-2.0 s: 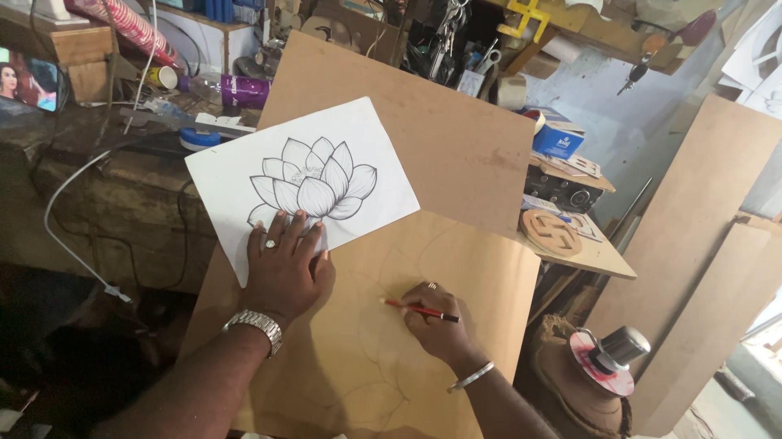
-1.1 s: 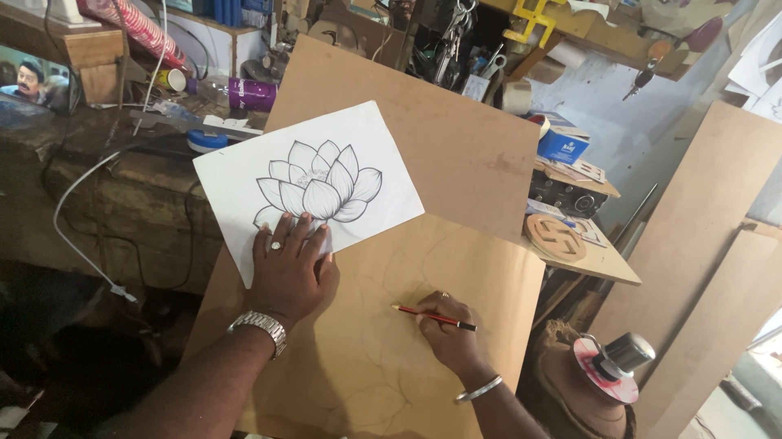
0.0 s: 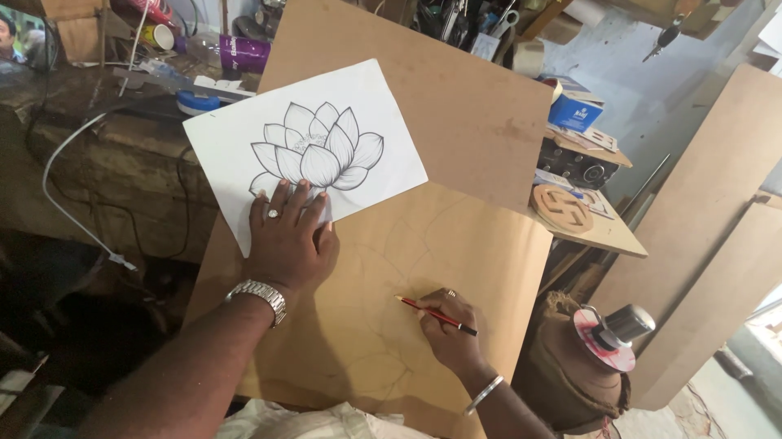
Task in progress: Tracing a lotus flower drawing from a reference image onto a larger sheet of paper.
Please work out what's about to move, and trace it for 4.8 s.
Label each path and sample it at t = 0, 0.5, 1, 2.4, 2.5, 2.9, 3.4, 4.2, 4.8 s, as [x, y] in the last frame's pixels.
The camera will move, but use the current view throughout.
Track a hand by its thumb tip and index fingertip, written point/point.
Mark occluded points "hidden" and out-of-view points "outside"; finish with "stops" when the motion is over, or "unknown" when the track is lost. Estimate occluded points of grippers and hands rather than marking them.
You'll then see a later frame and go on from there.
red and black pencil: [437, 316] [446, 312] [451, 316] [465, 289] [467, 286] [469, 323] [460, 347] [456, 344] [430, 391]
right hand: [423, 312]/[422, 308] [437, 313]/[431, 304] [440, 311]/[436, 306] [450, 288]/[447, 285] [453, 282]/[451, 278] [457, 322]/[455, 318] [450, 343]/[446, 338] [441, 341]/[443, 337] [421, 393]/[413, 386]

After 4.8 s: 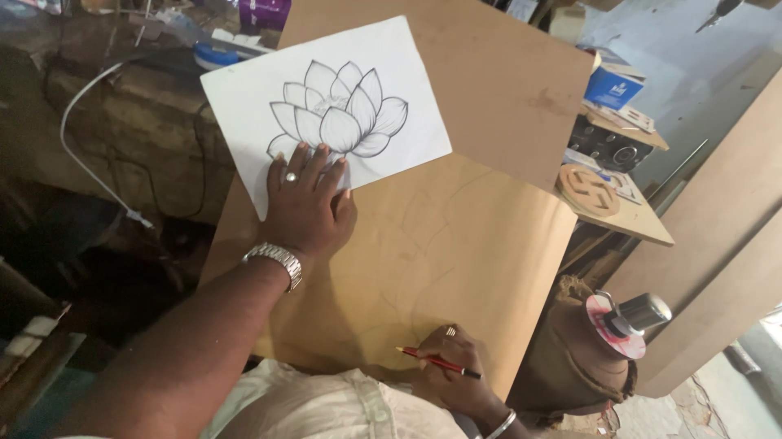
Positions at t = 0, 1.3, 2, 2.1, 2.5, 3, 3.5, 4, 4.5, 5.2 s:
large tan paper sheet: [415, 268] [415, 266] [456, 229] stops
red and black pencil: [440, 362] [413, 312] [428, 254] [421, 239] [417, 207] [416, 224] [436, 213] [429, 220] [428, 243] [451, 335]
right hand: [431, 364]/[423, 356] [397, 346]/[400, 301] [418, 245]/[410, 232] [404, 237]/[397, 226] [404, 212]/[398, 201] [402, 230]/[394, 217] [420, 221]/[411, 214] [413, 226]/[408, 223] [412, 250]/[408, 247] [430, 351]/[440, 330]

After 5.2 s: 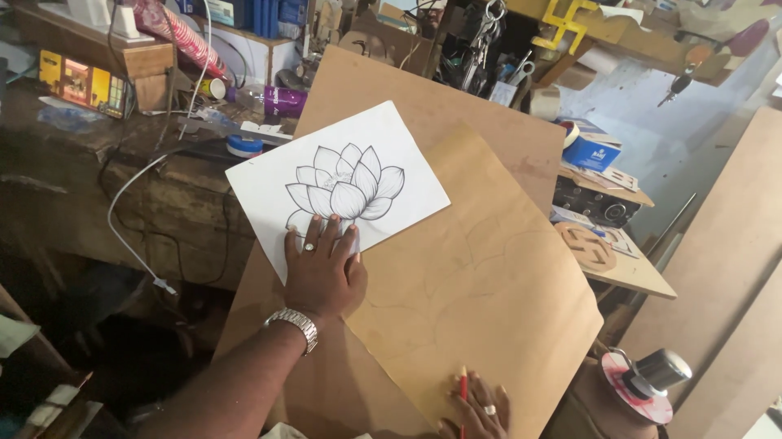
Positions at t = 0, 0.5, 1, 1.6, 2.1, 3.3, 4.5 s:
white sheet with lotus drawing: [337, 190] [341, 196] [329, 195] [298, 257] [315, 282] [323, 283] [325, 286]
large tan paper sheet: [462, 285] [471, 279] [478, 274] [472, 242] [449, 250] [446, 264] [441, 292]
red and black pencil: [463, 398] [543, 419] outside [643, 337] [645, 329] [469, 374] [501, 332]
left hand: [355, 259]/[352, 226] [354, 260]/[353, 232] [353, 262]/[346, 231] [334, 331]/[320, 296] [330, 364]/[328, 334] [333, 365]/[334, 330] [336, 370]/[336, 332]

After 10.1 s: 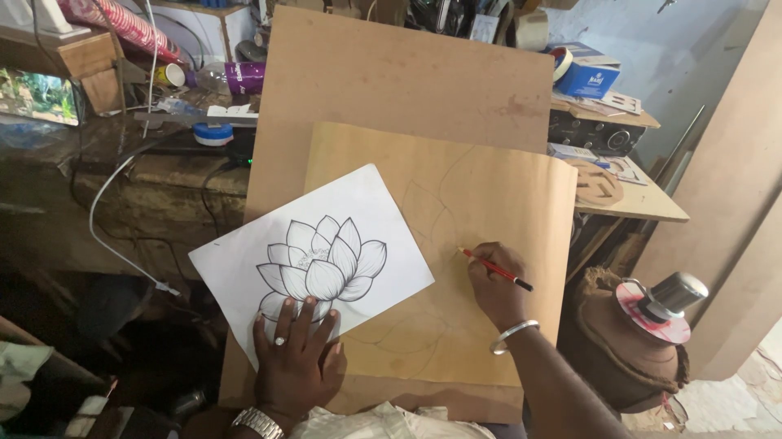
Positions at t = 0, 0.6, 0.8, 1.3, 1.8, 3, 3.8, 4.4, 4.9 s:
large tan paper sheet: [433, 256] [433, 256] [433, 256] [433, 248] [442, 243] [426, 249] stops
red and black pencil: [496, 268] [552, 357] [565, 408] [572, 390] [586, 379] [533, 400] stops
right hand: [475, 261]/[476, 256] [538, 336]/[541, 317] [552, 380]/[555, 366] [550, 360]/[541, 355] [561, 351]/[565, 346] [512, 375]/[511, 369] stops

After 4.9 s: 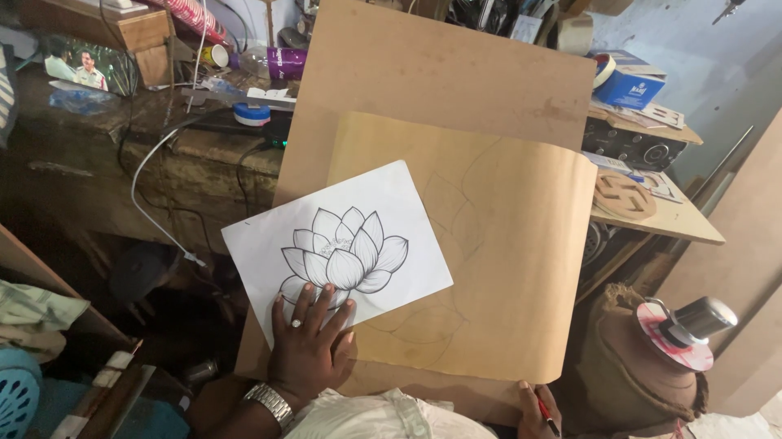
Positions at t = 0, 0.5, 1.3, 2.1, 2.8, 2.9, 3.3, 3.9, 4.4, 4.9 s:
white sheet with lotus drawing: [337, 256] [337, 256] [337, 256] [337, 256] [342, 263] [341, 267] [383, 196] [333, 187] [387, 260] [388, 263]
left hand: [349, 337]/[349, 301] [349, 338]/[349, 301] [349, 338]/[349, 301] [349, 337]/[348, 301] [346, 340]/[349, 314] [338, 344]/[345, 321] [283, 268]/[287, 269] [256, 265]/[254, 257] [355, 336]/[367, 318] [355, 345]/[365, 322]
right hand: [525, 383]/[520, 380] [525, 382]/[524, 374] [525, 385]/[522, 378] [524, 382]/[520, 378] [523, 383]/[522, 375] [523, 382]/[521, 376] [525, 385]/[522, 377] [524, 380]/[522, 371] [522, 379]/[520, 378] [533, 401]/[535, 396]

